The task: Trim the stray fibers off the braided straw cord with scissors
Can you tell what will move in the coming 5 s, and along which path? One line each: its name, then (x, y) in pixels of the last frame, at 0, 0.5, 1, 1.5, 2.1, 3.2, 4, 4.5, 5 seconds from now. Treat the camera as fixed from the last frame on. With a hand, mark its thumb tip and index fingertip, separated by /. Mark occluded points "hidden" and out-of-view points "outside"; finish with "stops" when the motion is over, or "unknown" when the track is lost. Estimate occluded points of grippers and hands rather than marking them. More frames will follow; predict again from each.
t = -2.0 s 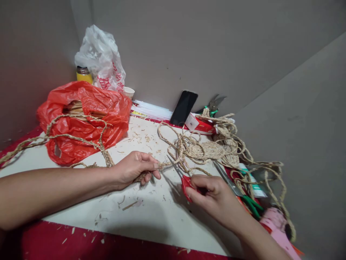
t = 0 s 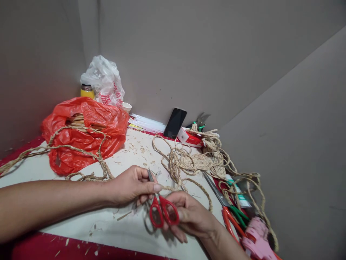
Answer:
small red-handled scissors: (158, 199) (156, 187) (188, 180) (186, 171) (192, 173) (169, 187) (170, 194) (178, 175) (257, 159)
braided straw cord: (165, 188) (160, 175) (157, 173) (159, 176) (164, 189) (158, 174) (158, 175) (162, 184) (164, 160)
left hand: (164, 188)/(156, 190) (160, 176)/(152, 182) (157, 174)/(155, 169) (155, 167)/(153, 180) (164, 193)/(167, 193) (157, 175)/(160, 176) (157, 177)/(158, 180) (163, 186)/(165, 192) (150, 162)/(154, 162)
right hand: (175, 207)/(163, 216) (161, 199)/(160, 192) (176, 183)/(177, 194) (181, 175)/(172, 175) (185, 175)/(178, 175) (170, 196)/(180, 200) (171, 200)/(184, 214) (175, 179)/(166, 180) (245, 159)/(233, 159)

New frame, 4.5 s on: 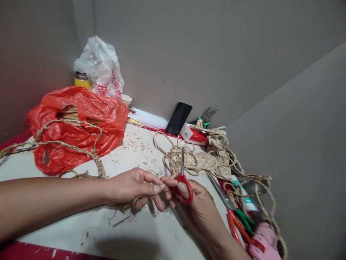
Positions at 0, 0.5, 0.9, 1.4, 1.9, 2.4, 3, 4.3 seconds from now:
small red-handled scissors: (182, 178) (279, 163) (295, 167) (230, 178) (210, 171) (212, 170) (171, 188) (176, 186)
braided straw cord: (163, 187) (166, 161) (168, 159) (177, 186) (173, 186) (165, 174) (161, 171) (159, 168)
left hand: (164, 190)/(166, 195) (151, 163)/(155, 163) (142, 150)/(115, 166) (172, 208)/(175, 183) (171, 192)/(170, 191) (155, 177)/(160, 176) (155, 175)/(159, 171) (156, 174)/(160, 169)
right hand: (179, 182)/(168, 182) (264, 163)/(247, 162) (284, 169)/(258, 165) (219, 184)/(202, 176) (198, 176)/(188, 171) (203, 173)/(195, 170) (173, 198)/(183, 209) (177, 195)/(187, 211)

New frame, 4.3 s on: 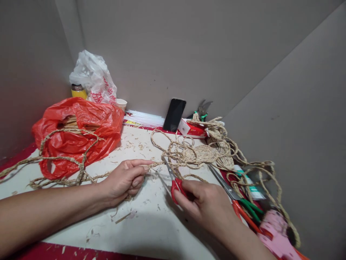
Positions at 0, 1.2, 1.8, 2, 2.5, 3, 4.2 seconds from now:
small red-handled scissors: (174, 181) (177, 177) (174, 173) (174, 173) (176, 177) (172, 180) (166, 185)
left hand: (151, 170)/(156, 165) (145, 163)/(151, 161) (145, 165)/(150, 164) (145, 166)/(150, 166) (144, 164)/(151, 162) (154, 172)/(153, 173) (156, 174)/(153, 169)
right hand: (175, 189)/(186, 204) (179, 182)/(188, 191) (175, 179)/(183, 177) (175, 178)/(184, 181) (178, 182)/(184, 192) (174, 187)/(181, 193) (169, 191)/(179, 202)

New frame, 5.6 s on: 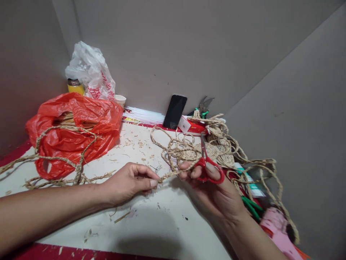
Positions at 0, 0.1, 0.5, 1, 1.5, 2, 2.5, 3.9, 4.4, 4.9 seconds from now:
small red-handled scissors: (205, 160) (204, 157) (193, 175) (188, 163) (180, 190) (176, 193) (174, 194) (178, 200) (177, 203) (183, 204)
braided straw cord: (164, 178) (162, 174) (157, 167) (160, 179) (157, 178) (157, 179) (157, 178) (158, 177) (159, 182) (159, 179)
left hand: (161, 184)/(159, 183) (159, 181)/(157, 179) (153, 172)/(152, 171) (161, 195)/(160, 186) (158, 186)/(157, 179) (155, 183)/(157, 180) (154, 182)/(156, 179) (154, 182)/(155, 178) (155, 186)/(158, 183) (156, 188)/(156, 182)
right hand: (207, 165)/(196, 176) (204, 163)/(193, 174) (195, 181)/(184, 191) (183, 170)/(170, 168) (185, 199)/(198, 209) (182, 206)/(195, 210) (179, 205)/(192, 211) (180, 210)/(196, 224) (178, 207)/(193, 225) (186, 214)/(201, 225)

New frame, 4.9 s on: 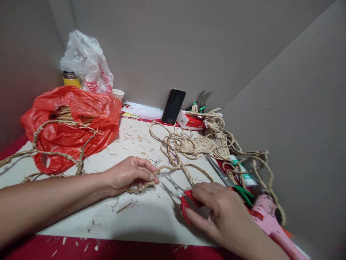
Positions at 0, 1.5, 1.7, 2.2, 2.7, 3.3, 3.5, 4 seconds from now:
small red-handled scissors: (182, 194) (179, 203) (180, 203) (178, 204) (176, 201) (188, 178) (187, 168) (227, 117)
braided straw cord: (159, 170) (160, 181) (161, 181) (160, 181) (160, 182) (163, 183) (164, 182) (164, 169)
left hand: (157, 179)/(157, 174) (159, 189)/(160, 185) (159, 189)/(160, 185) (159, 189)/(158, 184) (159, 191)/(158, 186) (164, 191)/(163, 185) (163, 193)/(167, 189) (158, 181)/(164, 190)
right hand: (186, 203)/(199, 212) (182, 211)/(197, 225) (181, 211)/(196, 221) (180, 209)/(199, 225) (178, 209)/(197, 223) (185, 185)/(173, 188) (185, 175)/(172, 177) (213, 124)/(198, 128)

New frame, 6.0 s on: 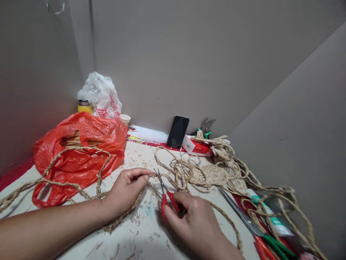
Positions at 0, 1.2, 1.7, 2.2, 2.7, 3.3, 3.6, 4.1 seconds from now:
small red-handled scissors: (165, 193) (162, 199) (162, 200) (164, 196) (164, 195) (162, 200) stops
braided straw cord: (154, 175) (150, 177) (149, 178) (149, 181) (151, 177) (152, 181) stops
left hand: (150, 177)/(155, 176) (152, 178)/(150, 179) (153, 179)/(150, 180) (152, 178)/(153, 179) (153, 180)/(151, 175) (153, 183)/(150, 169) (153, 184)/(149, 167) (154, 187)/(150, 167)
right hand: (167, 205)/(180, 218) (164, 210)/(178, 223) (164, 210)/(179, 224) (166, 204)/(177, 221) (168, 206)/(181, 220) (165, 209)/(177, 223) (165, 210)/(179, 226) (167, 212)/(183, 225)

